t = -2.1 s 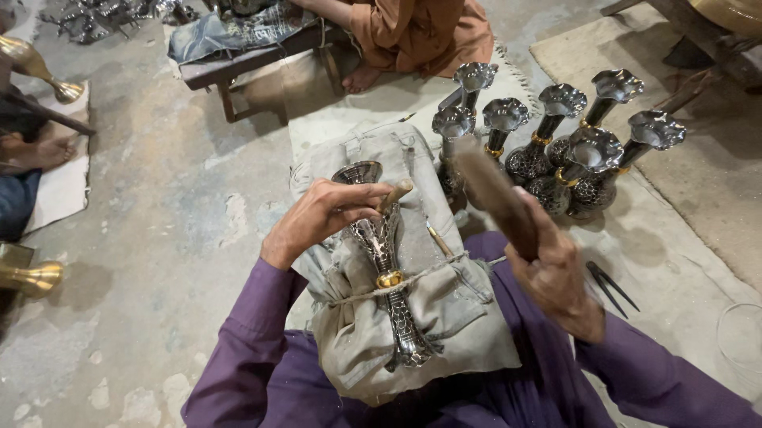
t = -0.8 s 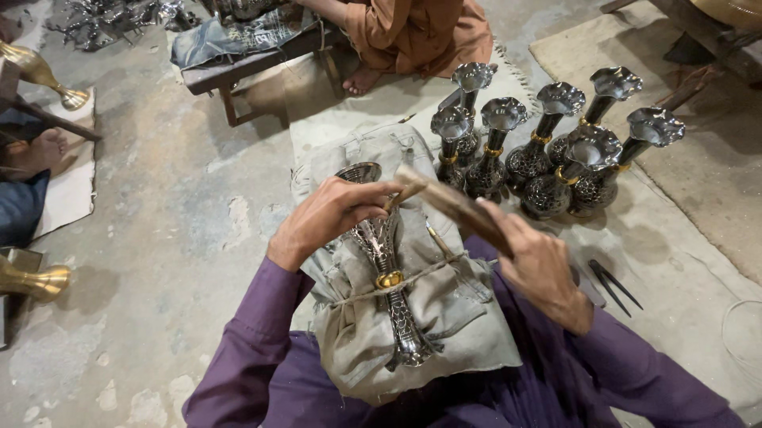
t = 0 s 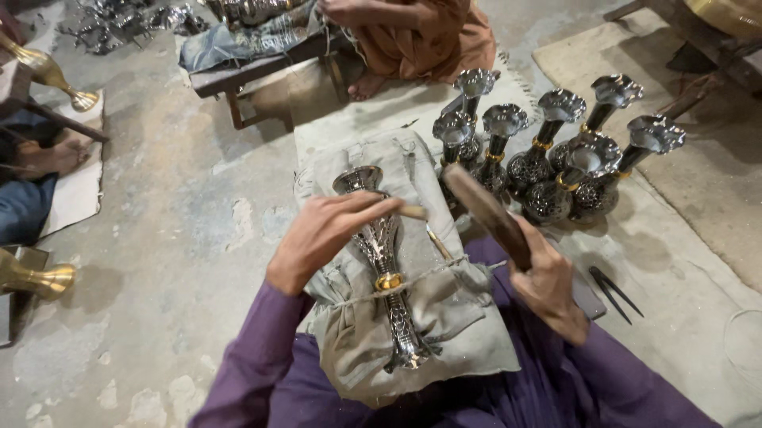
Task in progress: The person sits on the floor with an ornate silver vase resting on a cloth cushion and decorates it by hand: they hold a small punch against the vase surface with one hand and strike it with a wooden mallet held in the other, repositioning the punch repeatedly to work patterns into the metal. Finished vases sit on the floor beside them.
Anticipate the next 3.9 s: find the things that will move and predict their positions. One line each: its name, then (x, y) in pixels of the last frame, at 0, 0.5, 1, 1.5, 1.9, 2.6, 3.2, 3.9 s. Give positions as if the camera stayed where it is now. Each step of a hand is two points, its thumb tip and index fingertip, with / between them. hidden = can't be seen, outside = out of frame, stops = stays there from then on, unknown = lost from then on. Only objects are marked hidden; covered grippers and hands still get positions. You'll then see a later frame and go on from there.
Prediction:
wooden mallet: (491, 216) (388, 369) (410, 341) (562, 246) (440, 189) (435, 206) (416, 186) (415, 183)
small metal punch: (402, 210) (286, 254) (301, 235) (362, 214) (365, 220) stops
left hand: (359, 209)/(398, 197) (311, 269)/(287, 244) (321, 256)/(303, 227) (368, 233)/(356, 200) (365, 234)/(357, 207) stops
right hand: (504, 244)/(508, 206) (449, 379)/(433, 343) (440, 351)/(433, 326) (467, 296)/(481, 272) (467, 235)/(470, 188) (456, 222)/(441, 178) (458, 216)/(444, 167) (460, 212)/(446, 165)

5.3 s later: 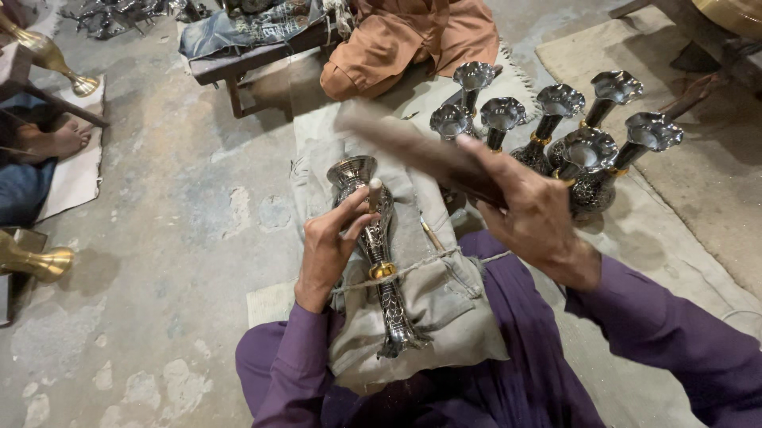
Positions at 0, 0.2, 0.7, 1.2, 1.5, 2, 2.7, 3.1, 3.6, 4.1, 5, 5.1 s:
wooden mallet: (431, 157) (435, 173) (428, 160) (457, 170) (510, 193) (459, 187) (466, 175) (458, 187) (476, 191) (481, 202) (462, 203) (488, 207)
small metal punch: (374, 195) (374, 196) (359, 197) (363, 193) (373, 200) (384, 201) (387, 201) (388, 204) (392, 206) (395, 209) stops
left hand: (368, 215)/(364, 183) (369, 216)/(366, 184) (364, 214)/(353, 184) (365, 211)/(357, 180) (370, 219)/(372, 182) (373, 221)/(381, 187) (376, 222)/(385, 189) (374, 224)/(385, 192) (374, 225)/(389, 196) (369, 225)/(392, 197) (374, 224)/(398, 199) (376, 224)/(398, 198)
right hand: (469, 188)/(459, 143) (477, 191)/(460, 148) (474, 182)/(457, 134) (473, 188)/(459, 147) (449, 260)/(455, 241) (467, 235)/(483, 211) (491, 229)/(489, 192) (490, 232)/(491, 198) (492, 234)/(495, 204) (485, 243)/(493, 211) (491, 247)/(495, 217) (489, 245)/(496, 219)

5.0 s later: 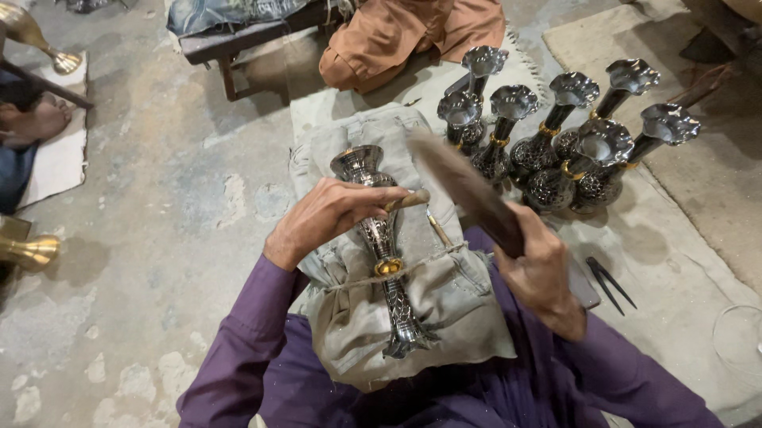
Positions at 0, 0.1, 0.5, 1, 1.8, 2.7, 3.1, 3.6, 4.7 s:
wooden mallet: (470, 194) (497, 199) (478, 190) (475, 179) (468, 197) (474, 191) (548, 158) (521, 175) (512, 185)
small metal punch: (407, 201) (408, 202) (411, 200) (409, 192) (421, 191) (421, 182) (420, 185) (424, 183) (429, 185)
left hand: (381, 215)/(406, 190) (383, 215)/(407, 188) (383, 212)/(410, 185) (390, 212)/(407, 180) (400, 211)/(420, 178) (404, 204)/(420, 167) stops
right hand: (498, 239)/(504, 209) (497, 237)/(506, 210) (495, 234)/(505, 206) (497, 228)/(506, 190) (493, 240)/(489, 193) (497, 234)/(495, 186) (508, 214)/(519, 177) (507, 216)/(510, 195) (509, 232)/(517, 203)

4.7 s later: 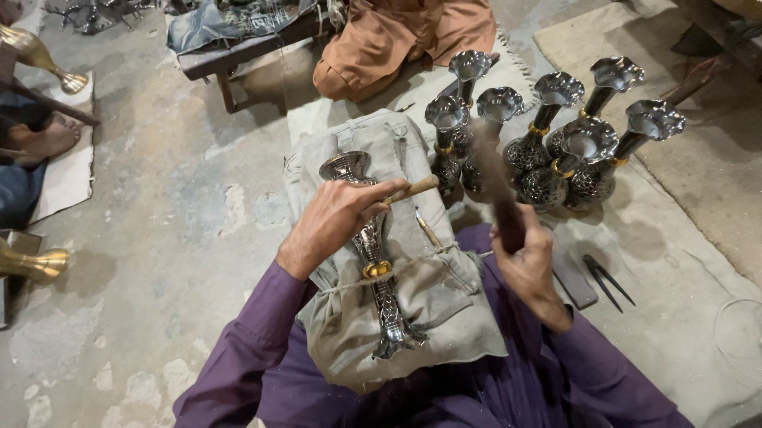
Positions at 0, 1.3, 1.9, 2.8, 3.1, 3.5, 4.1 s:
wooden mallet: (497, 187) (475, 202) (482, 188) (404, 157) (398, 157) (380, 143) (368, 132)
small metal punch: (412, 190) (409, 197) (371, 195) (353, 190) (353, 188) (342, 186) (341, 189)
left hand: (389, 208)/(405, 178) (383, 214)/(403, 186) (370, 209)/(380, 175) (355, 207)/(347, 174) (356, 205)/(345, 177) (353, 203)/(333, 171) (353, 204)/(334, 177)
right hand: (496, 233)/(502, 204) (499, 235)/(493, 208) (485, 237)/(486, 208) (455, 166)/(427, 122) (448, 158)/(415, 129) (446, 167)/(416, 120) (437, 150)/(412, 108)

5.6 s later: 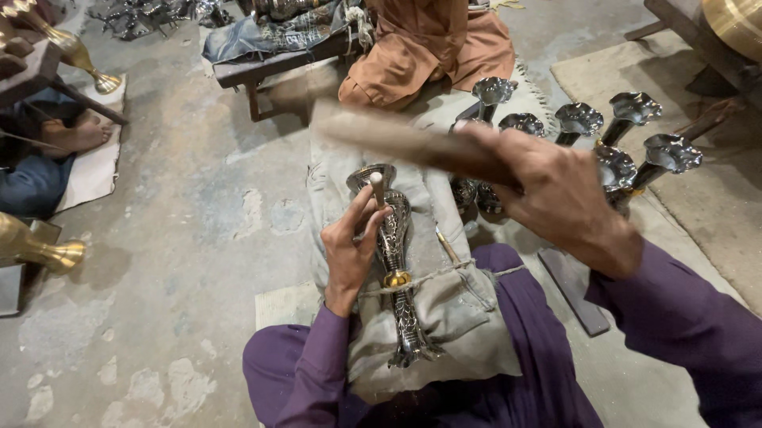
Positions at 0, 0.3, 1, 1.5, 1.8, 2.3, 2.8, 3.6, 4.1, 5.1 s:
wooden mallet: (435, 150) (462, 166) (415, 146) (397, 126) (393, 169) (505, 218) (435, 304) (369, 406) (448, 199) (398, 200)
small metal punch: (379, 191) (380, 195) (381, 194) (381, 196) (380, 197) (260, 353) (235, 368) (325, 252) (361, 242) (350, 252)
left hand: (381, 212)/(369, 183) (379, 213)/(369, 183) (379, 215)/(371, 185) (378, 217)/(371, 186) (378, 217)/(371, 187) (277, 347)/(247, 332) (259, 362)/(223, 354) (344, 267)/(307, 241) (378, 256)/(350, 228) (369, 256)/(342, 235)
right hand: (490, 163)/(468, 127) (484, 165)/(466, 134) (469, 172)/(456, 135) (450, 169)/(439, 136) (442, 167)/(425, 137) (450, 283)/(458, 263) (454, 360)/(451, 324) (449, 378)/(424, 353) (498, 235)/(479, 184) (415, 202)/(368, 178)

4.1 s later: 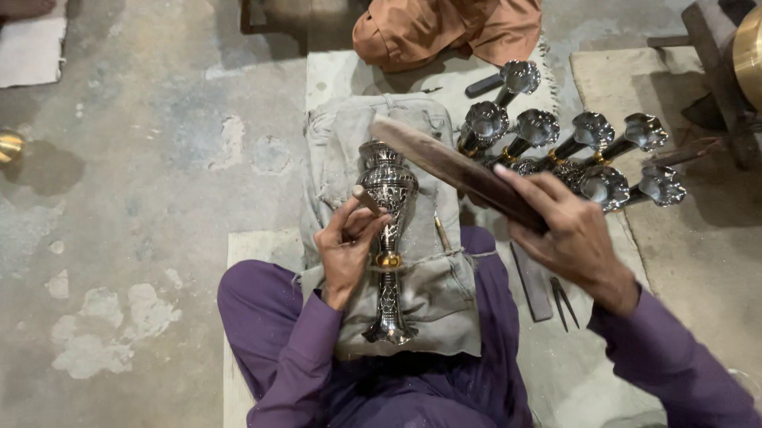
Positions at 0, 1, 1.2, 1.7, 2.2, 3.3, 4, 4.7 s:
wooden mallet: (467, 176) (426, 171) (428, 171) (425, 168) (397, 164) (425, 169) (443, 160) (428, 162)
small metal punch: (368, 201) (354, 209) (352, 208) (352, 204) (351, 203) (350, 200) (341, 200) (338, 203)
left hand: (381, 217)/(360, 185) (371, 216)/(349, 189) (368, 214)/(345, 187) (369, 214)/(348, 188) (367, 213)/(349, 184) (362, 212)/(347, 183) (359, 212)/(339, 189) (354, 212)/(331, 188)
right hand: (506, 222)/(503, 169) (442, 176)/(401, 142) (435, 176)/(395, 142) (441, 174)/(409, 141) (443, 174)/(412, 140) (438, 180)/(401, 142) (453, 166)/(417, 138) (422, 170)/(386, 141)

